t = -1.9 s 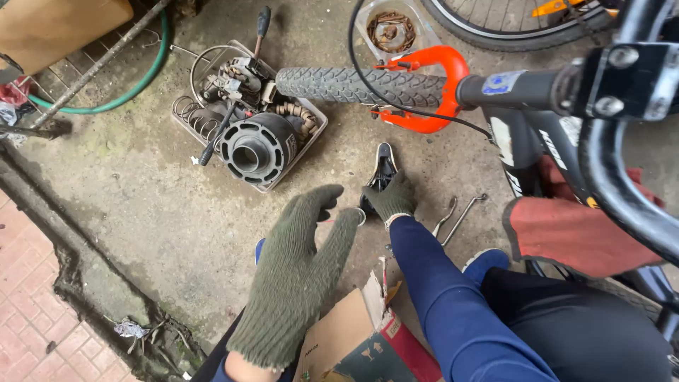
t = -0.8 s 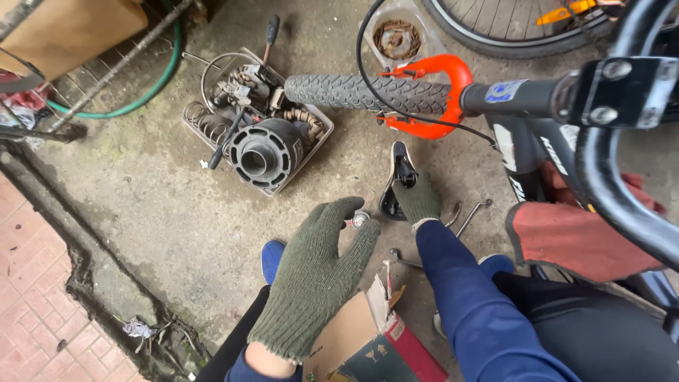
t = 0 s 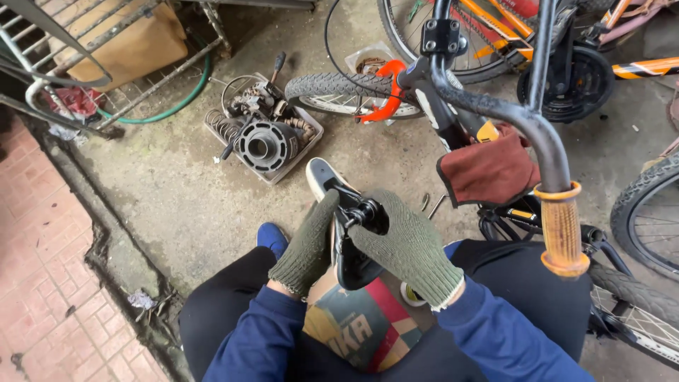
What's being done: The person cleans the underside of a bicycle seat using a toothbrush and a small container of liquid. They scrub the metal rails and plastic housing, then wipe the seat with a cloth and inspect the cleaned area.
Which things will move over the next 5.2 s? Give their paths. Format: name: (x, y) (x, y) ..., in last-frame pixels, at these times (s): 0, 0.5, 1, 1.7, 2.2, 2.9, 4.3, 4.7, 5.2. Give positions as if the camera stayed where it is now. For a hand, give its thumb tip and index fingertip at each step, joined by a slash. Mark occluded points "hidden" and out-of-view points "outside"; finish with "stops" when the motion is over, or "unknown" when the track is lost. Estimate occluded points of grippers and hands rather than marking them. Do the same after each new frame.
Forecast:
black bicycle seat with white trim: (351, 225) (341, 231) (340, 224) (349, 227) (337, 219) (337, 218) (350, 215) stops
left hand: (357, 183)/(341, 185) (310, 209)/(343, 198) (292, 192)/(335, 170) (328, 184)/(367, 181) (315, 181)/(351, 173) (310, 175)/(346, 171) (329, 184)/(354, 176) stops
right hand: (344, 231)/(365, 198) (365, 238)/(366, 205) (372, 215)/(379, 189) (369, 219)/(370, 199) (363, 259)/(354, 235) (364, 245)/(362, 231) (350, 228)/(352, 213) (355, 228)/(352, 216) (357, 226)/(359, 214)

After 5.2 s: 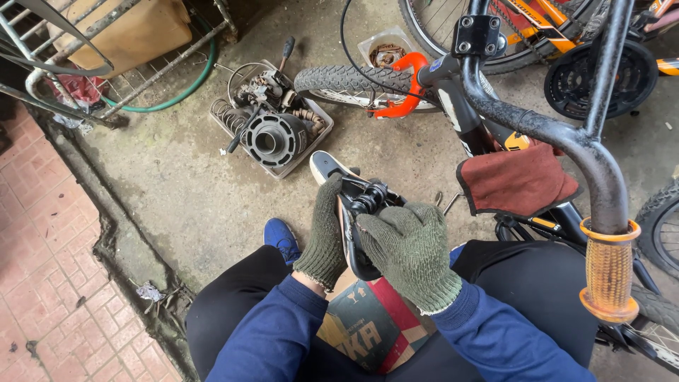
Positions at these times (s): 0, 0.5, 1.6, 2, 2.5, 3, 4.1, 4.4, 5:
black bicycle seat with white trim: (355, 214) (359, 214) (364, 216) (381, 195) stops
left hand: (335, 181)/(358, 171) (339, 183)/(362, 175) (331, 166)/(354, 160) (358, 178)/(352, 158) (379, 193)/(367, 162) (377, 189)/(367, 161) (366, 183)/(362, 169) stops
right hand: (362, 228)/(365, 215) (361, 217)/(356, 201) (372, 222)/(378, 178) (399, 195)/(409, 162) (392, 208)/(411, 167) (395, 208)/(412, 167) (395, 208)/(413, 169) (377, 207)/(410, 175) (385, 201)/(412, 168)

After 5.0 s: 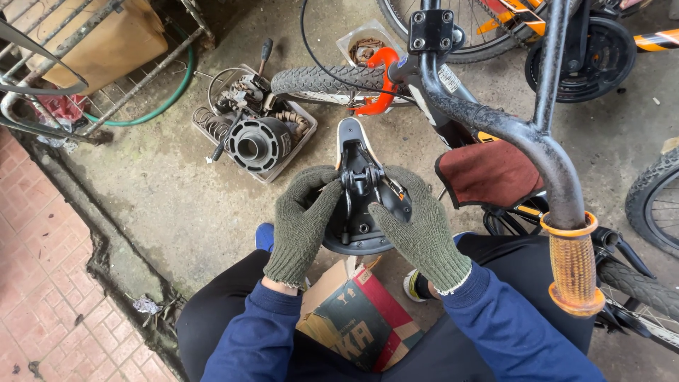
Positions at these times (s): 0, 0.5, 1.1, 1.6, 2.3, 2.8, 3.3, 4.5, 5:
black bicycle seat with white trim: (359, 192) (359, 193) (357, 195) (346, 228) (345, 236) (347, 235) (342, 233) (363, 308) (363, 313)
small metal nut: hidden hidden hidden hidden hidden hidden hidden (407, 206) (405, 192)
left hand: (338, 186)/(335, 175) (339, 187)/(336, 174) (319, 177)/(320, 160) (306, 174)/(300, 164) (316, 192)/(310, 190) (317, 192)/(310, 190) (310, 184)/(304, 181) (368, 253)/(370, 247) (366, 259)/(369, 255)
right hand: (364, 202)/(390, 167) (367, 199)/(392, 157) (370, 202)/(392, 163) (365, 241)/(371, 192) (361, 267)/(359, 251) (365, 260)/(367, 249) (411, 216)/(401, 200) (406, 213)/(396, 179) (400, 197)/(407, 163)

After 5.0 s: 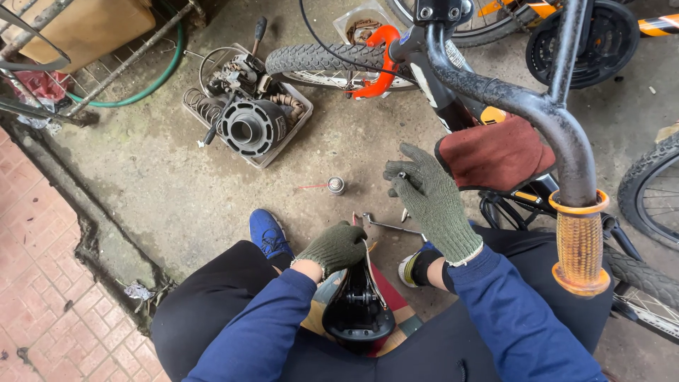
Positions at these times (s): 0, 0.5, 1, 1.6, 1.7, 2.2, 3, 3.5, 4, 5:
old white and green toothbrush: (405, 213) (405, 213) (405, 213) (405, 213) (405, 213) (405, 167) (321, 85) outside (285, 32) outside
small metal nut: (403, 175) (380, 181) (369, 156) (354, 118) (348, 115) (340, 115) (330, 103) hidden hidden hidden
left hand: (362, 244)/(365, 241) (376, 185)/(376, 168) (373, 151)/(367, 110) (355, 120)/(358, 103) (350, 129)/(350, 107) (338, 126)/(342, 111) (329, 113)/(331, 96) (301, 117)/(299, 103) (307, 98)/(308, 86) (294, 108)/(315, 108)
right hand: (398, 180)/(406, 145) (373, 183)/(391, 164) (366, 157)/(357, 129) (399, 200)/(402, 189) (398, 211)/(401, 199) (402, 217)/(408, 217) (371, 178)/(373, 172) (373, 156)/(376, 136) (341, 157)/(342, 125) (343, 169)/(335, 122)

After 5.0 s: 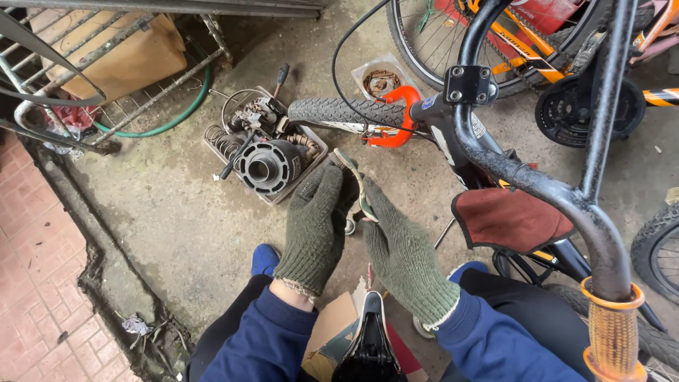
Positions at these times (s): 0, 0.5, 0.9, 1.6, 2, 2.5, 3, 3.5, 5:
old white and green toothbrush: (360, 187) (354, 181) (354, 171) (345, 166) (338, 169) (338, 178) (348, 174) stops
left hand: (331, 174)/(349, 173) (319, 162)/(325, 144) (326, 162)/(341, 156) (326, 165)/(337, 148) (317, 161)/(330, 152) (310, 161)/(321, 147) (326, 160)/(340, 150) (320, 162)/(327, 145) (322, 160)/(319, 144)
right hand: (372, 233)/(368, 188) (365, 232)/(357, 193) (366, 221)/(362, 183) (361, 219)/(357, 173) (356, 224)/(352, 176) (357, 230)/(351, 183) (360, 224)/(361, 177) (360, 231)/(355, 186) (357, 219)/(355, 191)

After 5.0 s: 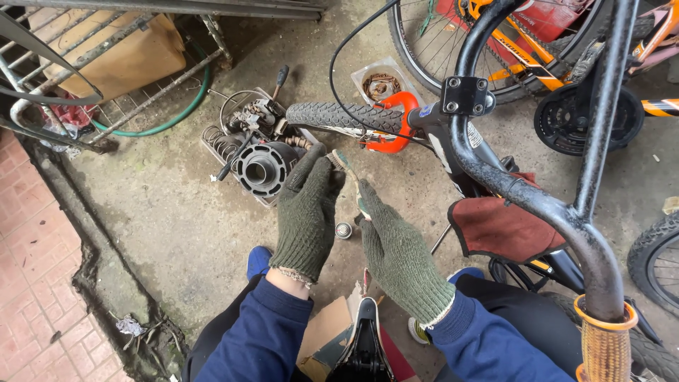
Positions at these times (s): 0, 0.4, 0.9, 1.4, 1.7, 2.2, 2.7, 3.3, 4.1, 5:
left hand: (324, 164)/(321, 148) (334, 168)/(335, 155) (330, 165)/(331, 152) (343, 171)/(345, 157) (331, 164)/(338, 157) (348, 166)/(348, 157) (318, 155)/(327, 148) (330, 160)/(339, 151) (324, 158)/(334, 154) (342, 168)/(350, 163)
right hand: (358, 224)/(357, 196) (364, 222)/(359, 191) (365, 222)/(359, 192) (365, 225)/(369, 195) (359, 228)/(365, 196) (365, 222)/(368, 193) (357, 229)/(356, 197) (361, 224)/(354, 191) (359, 228)/(352, 199) (368, 216)/(362, 177)

